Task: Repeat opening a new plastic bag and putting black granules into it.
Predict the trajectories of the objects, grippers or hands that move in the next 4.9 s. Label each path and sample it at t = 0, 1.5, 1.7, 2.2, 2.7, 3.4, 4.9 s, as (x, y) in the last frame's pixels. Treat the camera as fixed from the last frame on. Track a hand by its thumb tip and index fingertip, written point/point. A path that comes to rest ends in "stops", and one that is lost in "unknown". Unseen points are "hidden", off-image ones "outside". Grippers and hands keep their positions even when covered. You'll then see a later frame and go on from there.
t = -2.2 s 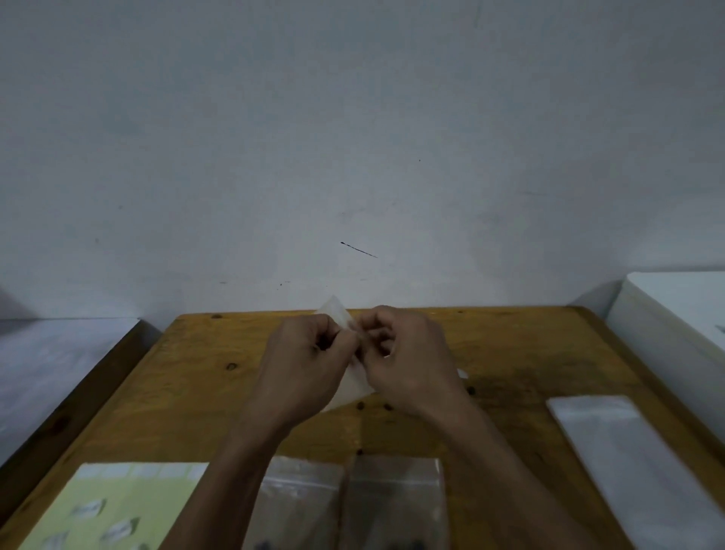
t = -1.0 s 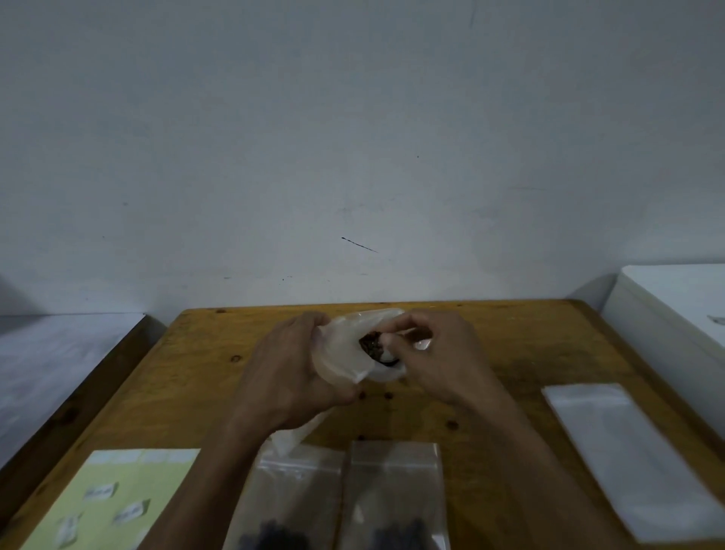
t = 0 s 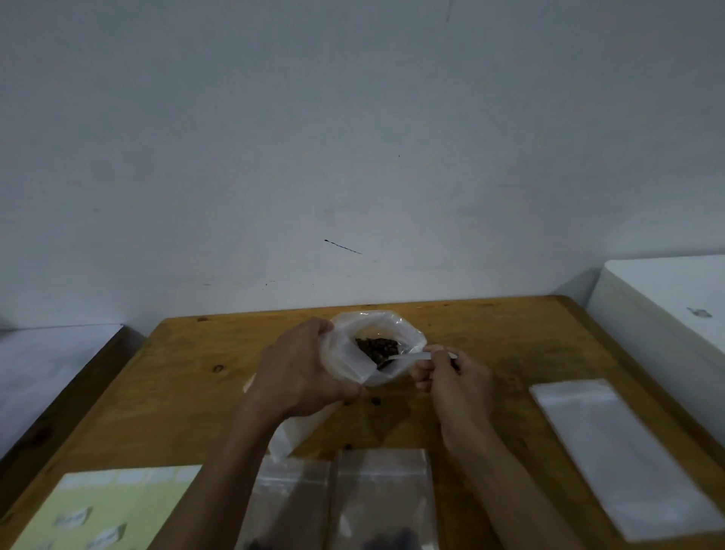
clear zip bag: (312, 403) (305, 383) (310, 386) (308, 382) (306, 382) (318, 373) (306, 373)
metal spoon: (413, 356) (409, 323) (407, 351) (410, 325) (408, 320) (403, 356) (397, 359)
left hand: (367, 393)/(333, 322) (348, 381)/(311, 315) (350, 387)/(316, 320) (353, 380)/(314, 314) (351, 377)/(315, 314) (360, 358)/(326, 302) (347, 363)/(301, 302)
right hand: (437, 348)/(424, 350) (438, 306)/(428, 310) (430, 337)/(419, 352) (457, 311)/(440, 317) (431, 308)/(421, 309) (433, 353)/(423, 350) (421, 346)/(435, 337)

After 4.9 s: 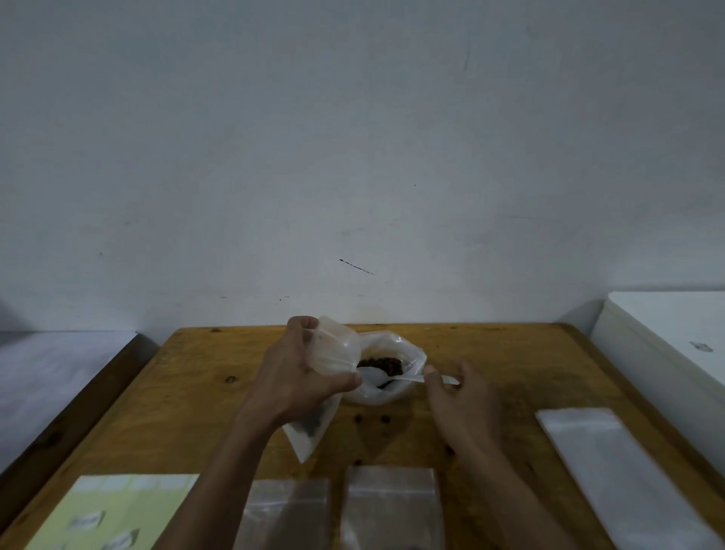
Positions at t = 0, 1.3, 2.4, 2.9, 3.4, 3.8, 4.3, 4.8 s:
clear zip bag: (319, 388) (312, 441) outside (282, 537) stops
clear zip bag: (625, 482) (625, 482) (625, 482) (625, 482) (608, 482) (610, 471) (633, 461) (478, 419)
metal spoon: (408, 378) (432, 386) stops
left hand: (361, 379)/(318, 318) (306, 369)/(315, 372) (269, 469)/(237, 438) (453, 420)/(436, 408) (588, 450)/(550, 429) (582, 447)/(546, 403) (589, 406)/(582, 413) (474, 343)/(443, 359)
right hand: (431, 366)/(445, 358) (318, 369)/(320, 368) (303, 488)/(324, 434) (501, 394)/(504, 383) (610, 447)/(639, 429) (621, 433)/(641, 414) (663, 412)/(661, 406) (515, 353)/(513, 358)

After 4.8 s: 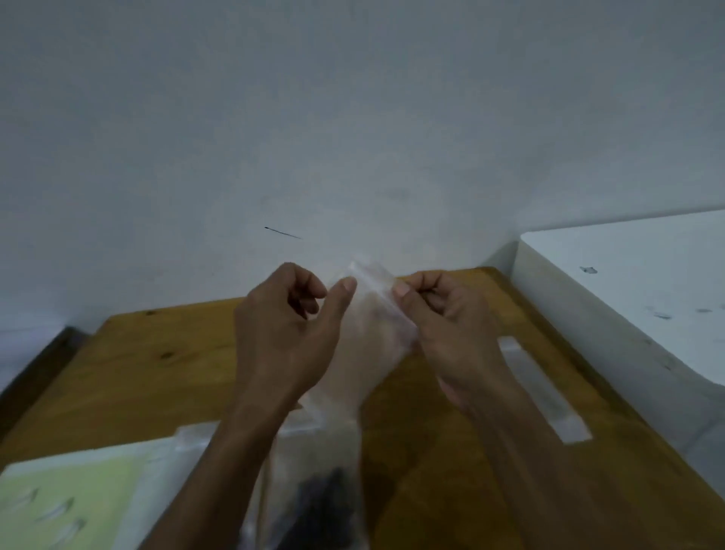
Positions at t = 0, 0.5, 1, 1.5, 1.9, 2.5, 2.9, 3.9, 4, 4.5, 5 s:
clear zip bag: (358, 342) (217, 350) (217, 307) (243, 346) (226, 341) (239, 355) (249, 355) (234, 344) (237, 335) (234, 342) (231, 359)
metal spoon: (344, 329) (344, 329) (344, 329) (344, 329) (344, 329) (344, 329) (344, 329) (332, 302) (331, 306) (337, 324) (335, 306)
left hand: (352, 277)/(328, 296) (209, 284)/(217, 305) (232, 291)/(236, 326) (235, 318)/(223, 351) (265, 397)/(231, 283) (250, 403)/(244, 305) (286, 393)/(266, 305) (283, 350)/(260, 301) (290, 345)/(265, 287) (287, 355)/(268, 295) (281, 361)/(253, 304)
right hand: (397, 285)/(397, 289) (224, 307)/(223, 304) (240, 304)/(235, 312) (259, 316)/(254, 308) (257, 332)/(244, 331) (272, 351)/(259, 326) (273, 358)/(258, 326) (345, 297)/(340, 296) (340, 306)/(336, 303) (357, 320)/(344, 320) (365, 298)/(355, 302)

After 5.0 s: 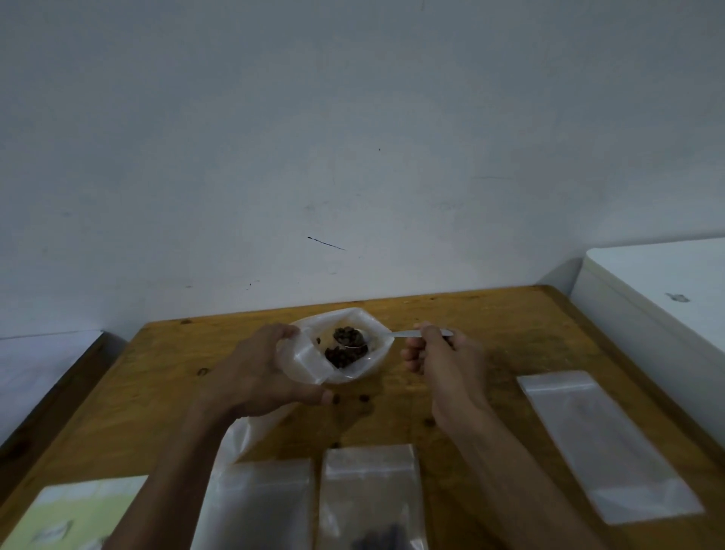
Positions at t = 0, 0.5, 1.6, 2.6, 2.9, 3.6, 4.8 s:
clear zip bag: (278, 388) (275, 391) (273, 386) (274, 393) (278, 392) (278, 391) (262, 381)
metal spoon: (393, 335) (343, 329) (381, 363) (370, 335) (379, 352) (384, 361) (364, 326)
left hand: (333, 395)/(298, 324) (331, 386)/(296, 321) (333, 405)/(303, 324) (331, 388)/(288, 323) (336, 388)/(292, 316) (335, 390)/(297, 319) (302, 372)/(254, 309)
right hand: (425, 324)/(414, 330) (373, 315)/(361, 313) (408, 353)/(394, 355) (391, 325)/(380, 326) (390, 349)/(379, 346) (412, 354)/(401, 354) (393, 312)/(380, 318)

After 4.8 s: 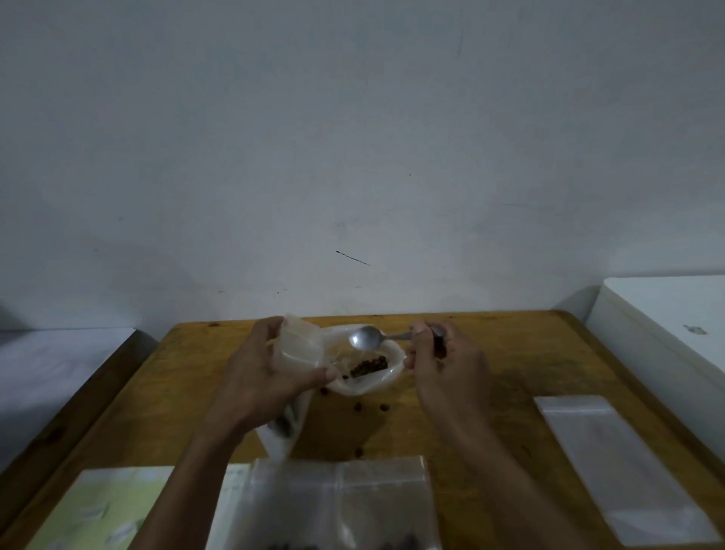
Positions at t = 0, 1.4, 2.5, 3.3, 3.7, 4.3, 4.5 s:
clear zip bag: (290, 383) (332, 404) outside (383, 511) stops
clear zip bag: (621, 468) (621, 468) (621, 468) (610, 469) (609, 476) (450, 420) (376, 394)
metal spoon: (392, 337) hidden (424, 370) stops
left hand: (333, 375)/(288, 315) (308, 347)/(312, 357) (355, 465)/(332, 459) (550, 428)/(521, 406) (572, 434)/(548, 415) (442, 347)/(442, 360) (370, 333)/(344, 326)
right hand: (421, 325)/(408, 330) (341, 359)/(347, 354) (399, 467)/(415, 476) (593, 415)/(627, 405) (597, 423)/(616, 421) (492, 352)/(489, 346) (406, 345)/(409, 356)

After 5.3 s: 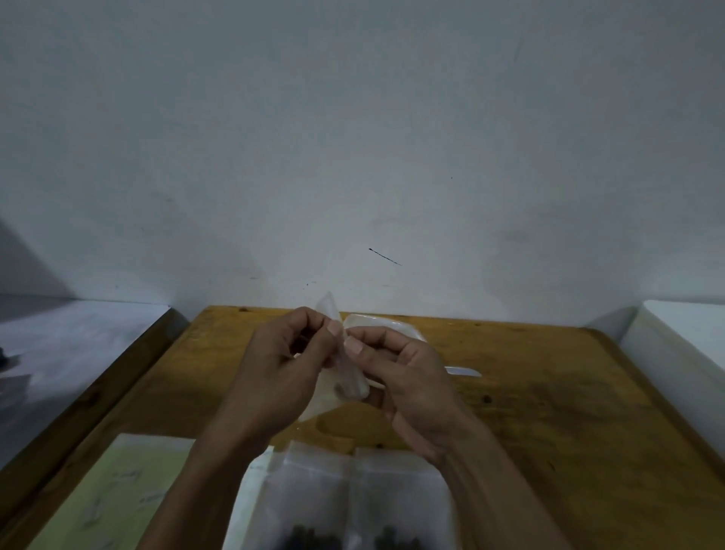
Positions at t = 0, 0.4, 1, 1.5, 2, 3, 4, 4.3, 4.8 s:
clear zip bag: (335, 365) (349, 373) (350, 387) (351, 372) (346, 377) (336, 385) (338, 380) (338, 389) (335, 390)
metal spoon: (453, 371) (453, 371) (453, 371) (453, 371) (453, 371) (429, 363) (434, 370) (443, 353) (439, 342)
left hand: (337, 322)/(345, 343) (349, 320)/(356, 351) (352, 358)/(324, 390) (383, 431)/(357, 325) (383, 445)/(366, 332) (396, 379)/(364, 336) (397, 383)/(356, 320) (395, 382)/(353, 323) (394, 385)/(352, 325)
right hand: (349, 344)/(338, 338) (354, 342)/(342, 342) (349, 369)/(345, 351) (361, 367)/(377, 352) (347, 398)/(344, 362) (437, 348)/(432, 348) (460, 363)/(449, 365) (471, 342)/(457, 348) (453, 331)/(440, 334)

